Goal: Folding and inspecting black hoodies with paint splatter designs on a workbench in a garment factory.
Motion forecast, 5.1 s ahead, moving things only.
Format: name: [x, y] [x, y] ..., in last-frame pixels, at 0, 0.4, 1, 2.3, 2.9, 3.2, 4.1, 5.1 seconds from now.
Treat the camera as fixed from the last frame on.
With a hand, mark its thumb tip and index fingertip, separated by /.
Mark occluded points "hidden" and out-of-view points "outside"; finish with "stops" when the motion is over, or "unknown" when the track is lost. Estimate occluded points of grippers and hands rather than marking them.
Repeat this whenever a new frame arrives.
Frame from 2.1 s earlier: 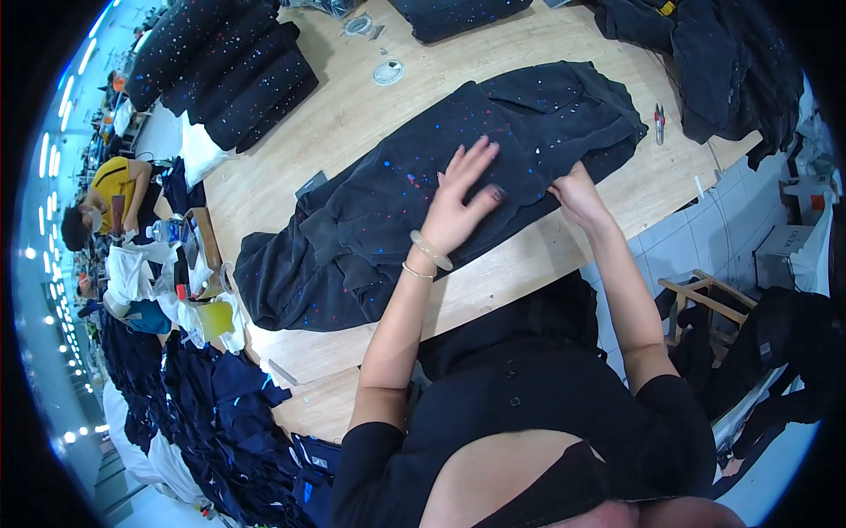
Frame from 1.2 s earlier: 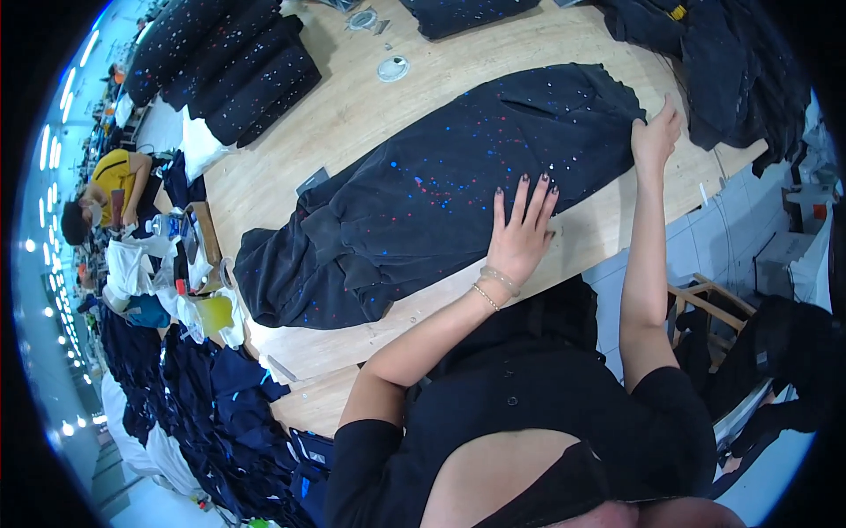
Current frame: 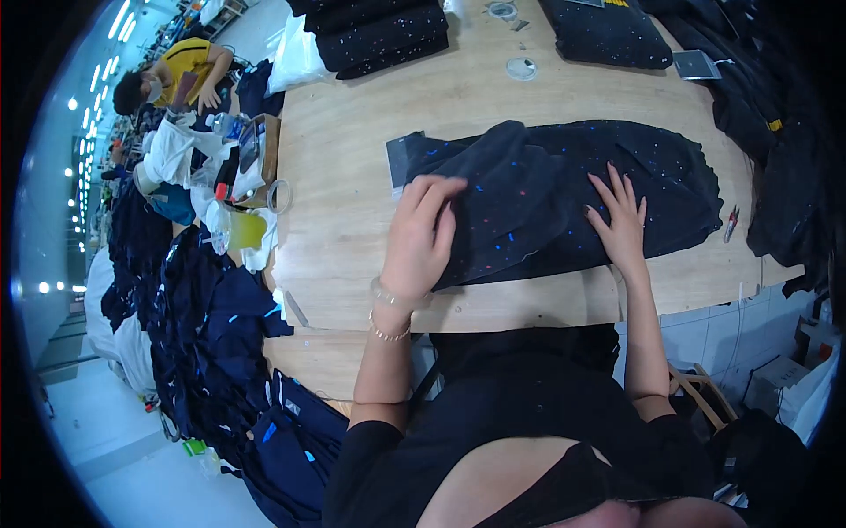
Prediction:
black paint-splattered hoodie: [562, 198] [556, 203] [477, 211] [561, 191] [564, 194] [557, 198] [570, 192] [571, 194]
left hand: [455, 209]/[468, 197] [482, 199]/[498, 178] [372, 274]/[381, 245] [606, 213]/[604, 192] [479, 270]/[494, 230] [460, 292]/[474, 268] [470, 262]/[453, 237] [438, 227]/[433, 211]
right hand: [589, 209]/[594, 177] [586, 209]/[592, 177] [530, 186]/[521, 150] [516, 334]/[507, 317] [627, 158]/[629, 160] [618, 166]/[623, 169] [428, 204]/[429, 198] [457, 229]/[448, 222]

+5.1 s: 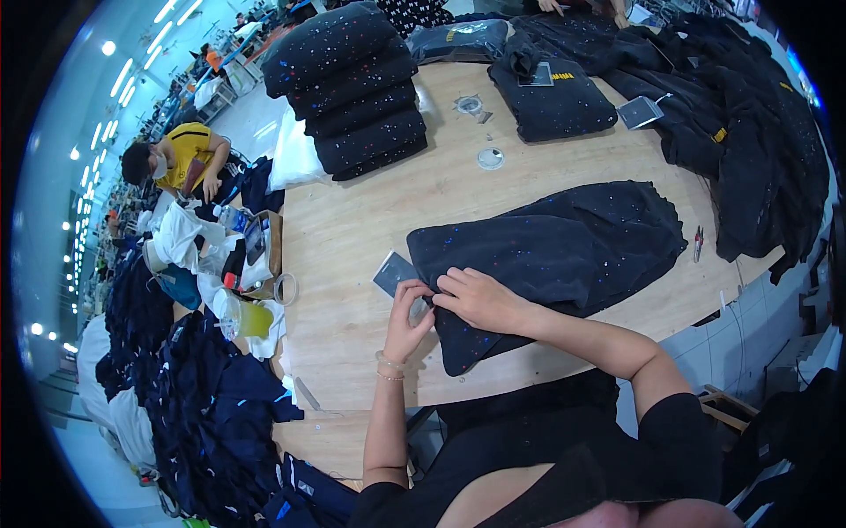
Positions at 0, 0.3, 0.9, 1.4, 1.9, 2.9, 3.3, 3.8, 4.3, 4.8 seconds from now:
black paint-splattered hoodie: [545, 261] [546, 261] [541, 271] [535, 275] [533, 267] [538, 267] [547, 267] [511, 262] stops
left hand: [434, 310]/[428, 296] [437, 307]/[435, 300] [420, 225]/[399, 228] [421, 228]/[396, 230] [470, 354]/[478, 328] [572, 275]/[562, 234] [576, 275]/[565, 234] [582, 323]/[570, 282] [552, 388]/[559, 354] [539, 276]/[497, 207]
right hand: [451, 308]/[442, 303] [469, 317]/[451, 307] [569, 218]/[582, 228] [571, 221]/[577, 199] [572, 217]/[580, 218] [647, 201]/[661, 201] [672, 198]/[666, 203] [524, 221]/[526, 196] [482, 312]/[458, 287] [537, 298]/[515, 273]

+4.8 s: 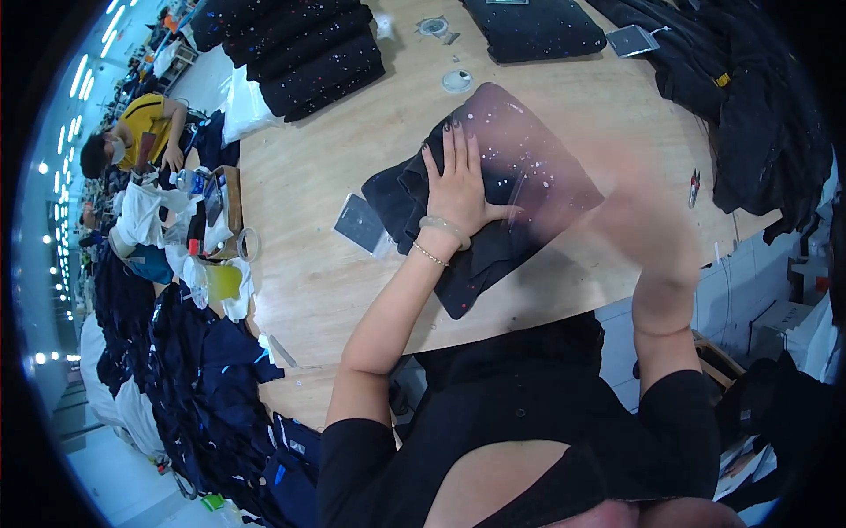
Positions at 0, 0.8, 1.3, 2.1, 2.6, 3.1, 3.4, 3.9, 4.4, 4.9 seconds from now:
black paint-splattered hoodie: [482, 191] [485, 192] [498, 190] [492, 137] [492, 201] [485, 200] [484, 201] [488, 189] outside outside
left hand: [519, 210]/[469, 133] [516, 217]/[471, 140] [487, 182]/[453, 167] [399, 163]/[409, 159] [436, 239]/[427, 236] [431, 247]/[440, 244] [431, 243]/[442, 244] [437, 243]/[439, 240] [476, 5]/[470, 8] [481, 55]/[479, 51]
right hand: [511, 243]/[484, 213] [617, 136]/[625, 93] [544, 129]/[561, 96] [583, 121]/[569, 113] [558, 191]/[569, 198] [479, 188]/[490, 136] [447, 145]/[427, 134] [565, 194]/[566, 187] [605, 7]/[595, 15] [614, 23]/[616, 23]

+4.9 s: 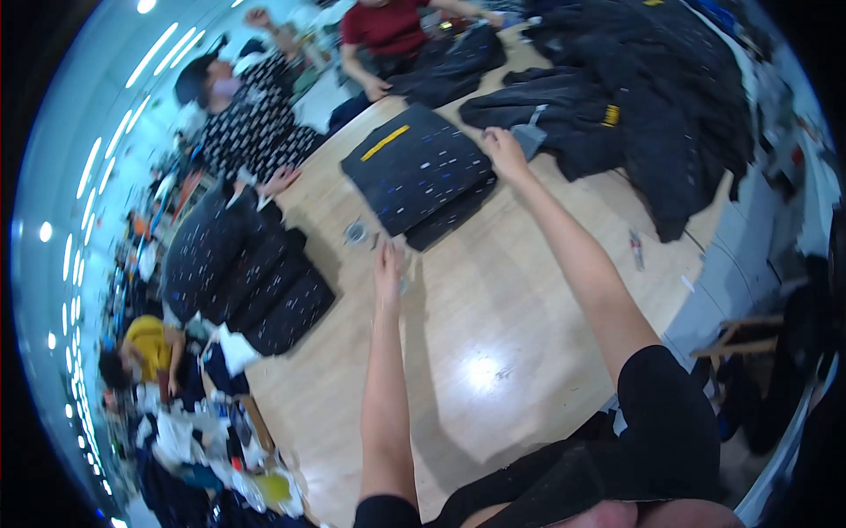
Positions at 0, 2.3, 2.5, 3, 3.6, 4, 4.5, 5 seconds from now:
black paint-splattered hoodie: hidden [601, 151] [593, 159] [544, 61] [268, 335] [330, 409] [399, 410] [414, 401]
black paint-splattered hoodie: [621, 139] hidden hidden hidden [646, 159] [636, 159] [636, 159] [644, 103]
left hand: [384, 256]/[383, 247] [523, 29]/[514, 28] [541, 99]/[539, 112] unknown
right hand: [476, 142]/[479, 137] [612, 14]/outside [596, 188]/[631, 146] [597, 163]/[598, 132] [617, 135]/[616, 114] [626, 225]/[622, 210] [619, 275]/[623, 250] [651, 75]/[653, 70]

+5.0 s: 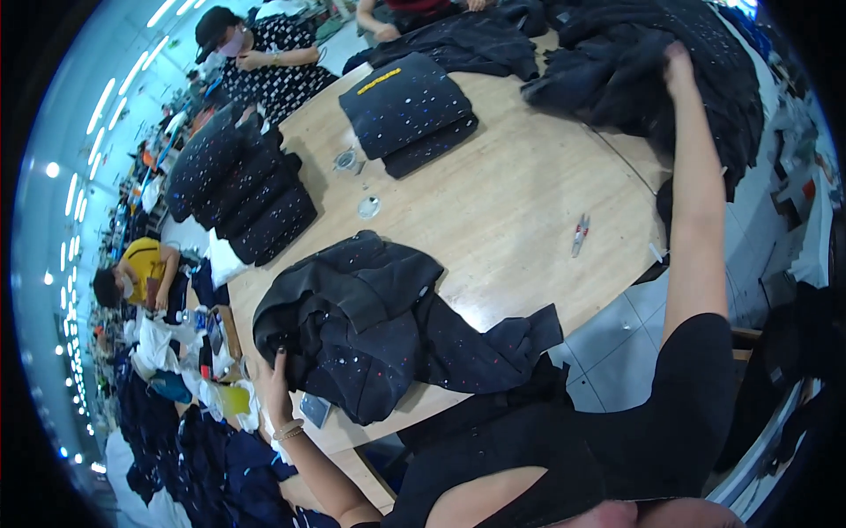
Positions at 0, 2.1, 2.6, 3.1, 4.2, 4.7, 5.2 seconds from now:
black paint-splattered hoodie: [370, 323] hidden [279, 223] [343, 239] [411, 303] [415, 308] [403, 304]
black paint-splattered hoodie: [628, 79] [546, 159] stops

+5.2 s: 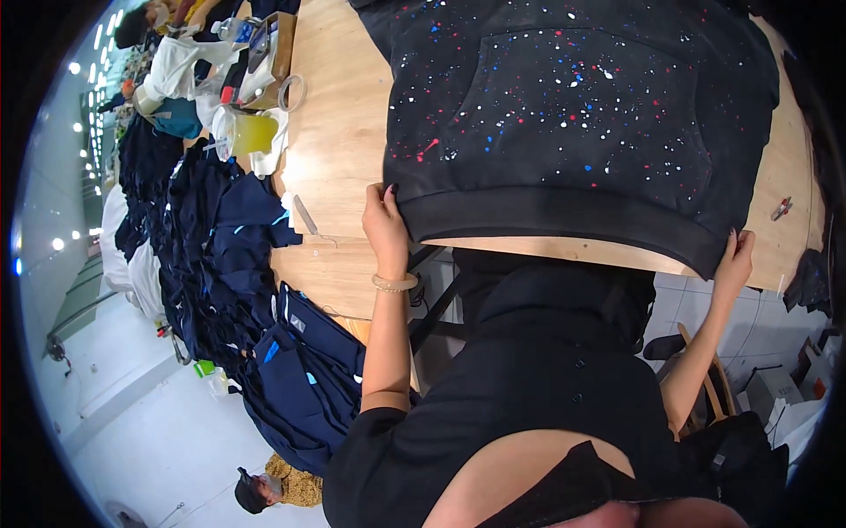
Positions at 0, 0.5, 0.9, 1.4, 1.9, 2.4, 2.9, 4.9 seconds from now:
black paint-splattered hoodie: [575, 99] [583, 93] [575, 59] [578, 65] [580, 131] [559, 116] stops
red thread snips: [781, 209] [781, 209] [781, 209] [781, 209] [781, 209] [781, 209] [778, 196] [726, 205]
left hand: [379, 193]/[381, 190] [388, 173]/[396, 160] [373, 93]/[369, 88] [365, 105]/[367, 95] [399, 182]/[415, 173] [692, 207]/[700, 192] [696, 182]/[695, 181] [697, 180]/[694, 177]
right hand: [741, 237]/[742, 234] [756, 217]/[751, 203] [755, 133]/[752, 130] [757, 140]/[750, 133] [746, 261]/[739, 244] [733, 204]/[737, 181] [771, 195]/[778, 213] [714, 202]/[723, 202]

